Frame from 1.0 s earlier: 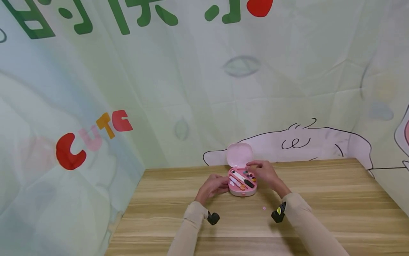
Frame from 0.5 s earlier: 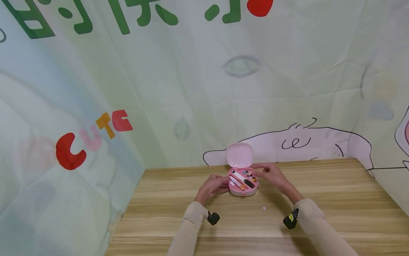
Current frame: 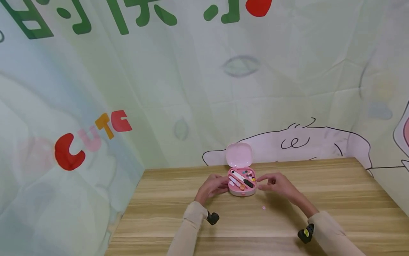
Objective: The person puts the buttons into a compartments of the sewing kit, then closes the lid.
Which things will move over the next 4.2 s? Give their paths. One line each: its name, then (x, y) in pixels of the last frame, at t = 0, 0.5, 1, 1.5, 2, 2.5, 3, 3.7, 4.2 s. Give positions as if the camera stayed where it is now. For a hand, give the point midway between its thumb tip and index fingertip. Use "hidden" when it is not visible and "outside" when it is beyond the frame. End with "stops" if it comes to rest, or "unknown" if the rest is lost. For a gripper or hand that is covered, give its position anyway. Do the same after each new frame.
small pink button: (263, 208) (263, 208) hidden hidden hidden (263, 197) (259, 185) hidden hidden
right hand: (249, 183) (253, 200) (252, 205) (254, 206) (255, 205) (254, 195) (250, 182) (240, 170) (239, 169)

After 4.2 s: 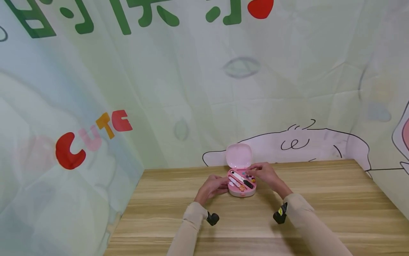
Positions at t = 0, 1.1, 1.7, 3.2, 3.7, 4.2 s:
pink sewing kit lid: (239, 156) (239, 156) (239, 156) (241, 173) (242, 176) (242, 177)
right hand: (239, 170) (243, 153) (244, 152) (244, 175) (243, 180) (241, 180)

